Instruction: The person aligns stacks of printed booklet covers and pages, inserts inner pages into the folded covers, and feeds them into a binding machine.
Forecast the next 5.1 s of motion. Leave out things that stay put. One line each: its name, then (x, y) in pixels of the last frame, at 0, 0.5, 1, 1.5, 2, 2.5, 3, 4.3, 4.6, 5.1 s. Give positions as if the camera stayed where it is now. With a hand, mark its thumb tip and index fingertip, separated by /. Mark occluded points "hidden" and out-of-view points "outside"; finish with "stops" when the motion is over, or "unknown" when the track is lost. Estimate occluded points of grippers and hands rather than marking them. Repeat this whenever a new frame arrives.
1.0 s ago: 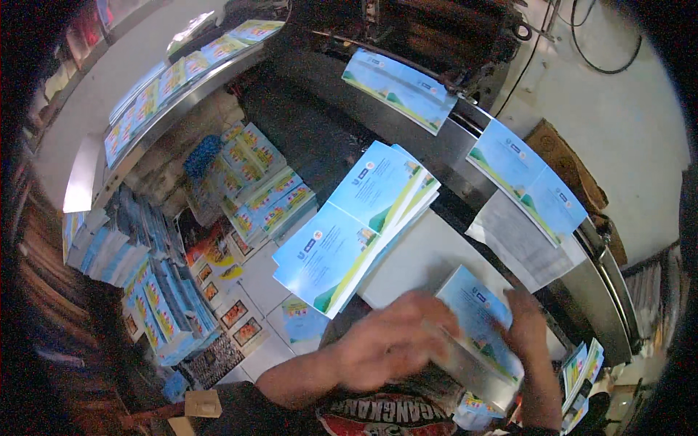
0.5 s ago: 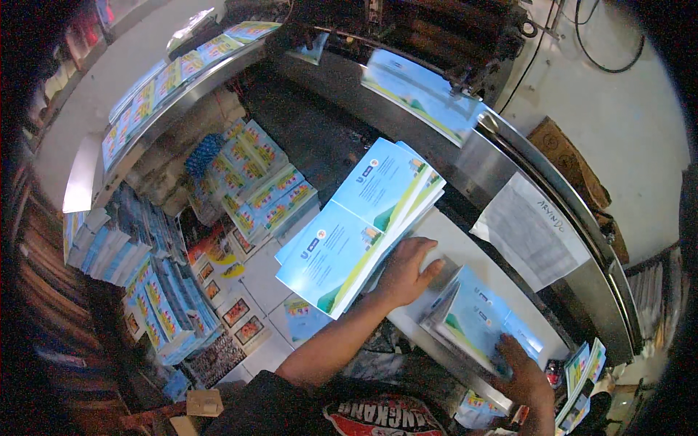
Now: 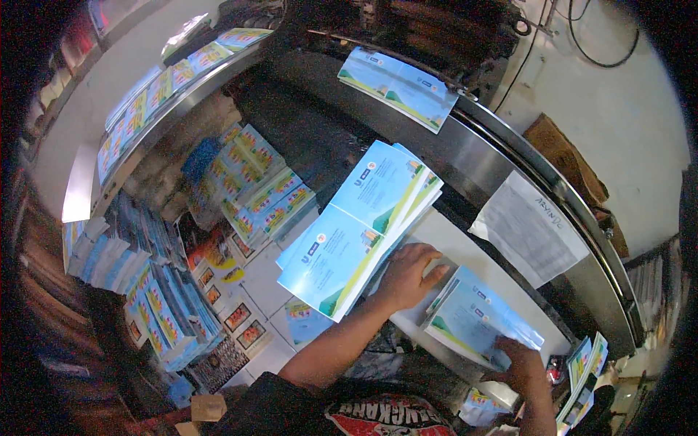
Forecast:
light blue booklet with green hills: (483, 324) (496, 325) (515, 342) (523, 320) (528, 316) (567, 171) (547, 194) (547, 194) (547, 194) hidden
light blue booklet with green hills: hidden hidden hidden hidden hidden (487, 335) (479, 334) (533, 181) stops
light blue booklet with green hills: hidden hidden hidden hidden hidden hidden hidden (487, 328) (487, 325) (521, 303)
left hand: (444, 270)/(438, 255) (433, 264)/(429, 253) (435, 275)/(436, 259) (450, 353)/(458, 331) (452, 354)/(464, 330) (448, 356)/(465, 332) (436, 367)/(442, 330) (437, 285)/(427, 250) stops
right hand: (483, 380)/(499, 348) (488, 377)/(498, 343) (508, 359)/(510, 336) (537, 290)/(538, 273) (548, 293)/(547, 275) (569, 195)/(564, 173) (476, 372)/(491, 352) (532, 251)/(531, 239) (477, 370)/(494, 340) (581, 315)/(585, 302)

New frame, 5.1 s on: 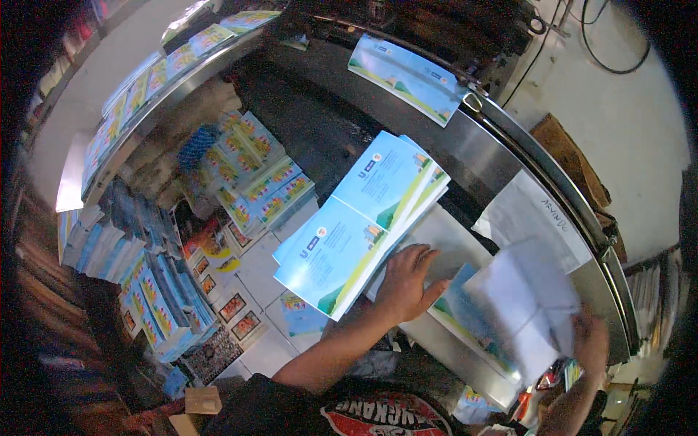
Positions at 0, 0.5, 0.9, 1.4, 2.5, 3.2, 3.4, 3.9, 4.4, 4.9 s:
light blue booklet with green hills: (526, 305) (545, 171) (445, 96) (445, 96) (445, 96) (445, 96) (445, 96) (438, 103) (424, 94) (444, 92)
light blue booklet with green hills: hidden (489, 319) (489, 319) (527, 297) (487, 318) stops
orange-handled pliers: (535, 395) (535, 395) (535, 395) (535, 395) (535, 395) (547, 385) (551, 354) (551, 316) (547, 334) (544, 340)
left hand: (443, 282)/(435, 250) (447, 283)/(437, 254) (447, 284)/(438, 256) (448, 281)/(437, 254) (412, 311)/(415, 290) (346, 268)/(345, 245) (389, 89)/(378, 91) (391, 67)/(379, 69) (370, 68)/(363, 73) (379, 94)/(371, 99)
right hand: (583, 320)/(587, 306) (569, 199)/(565, 177) (478, 371)/(501, 339) (593, 301)/(596, 288) (510, 383)/(533, 370) (551, 385)/(552, 380) (565, 357)/(553, 348) (551, 331)/(532, 325) (553, 337)/(533, 341) (548, 342)/(532, 338)

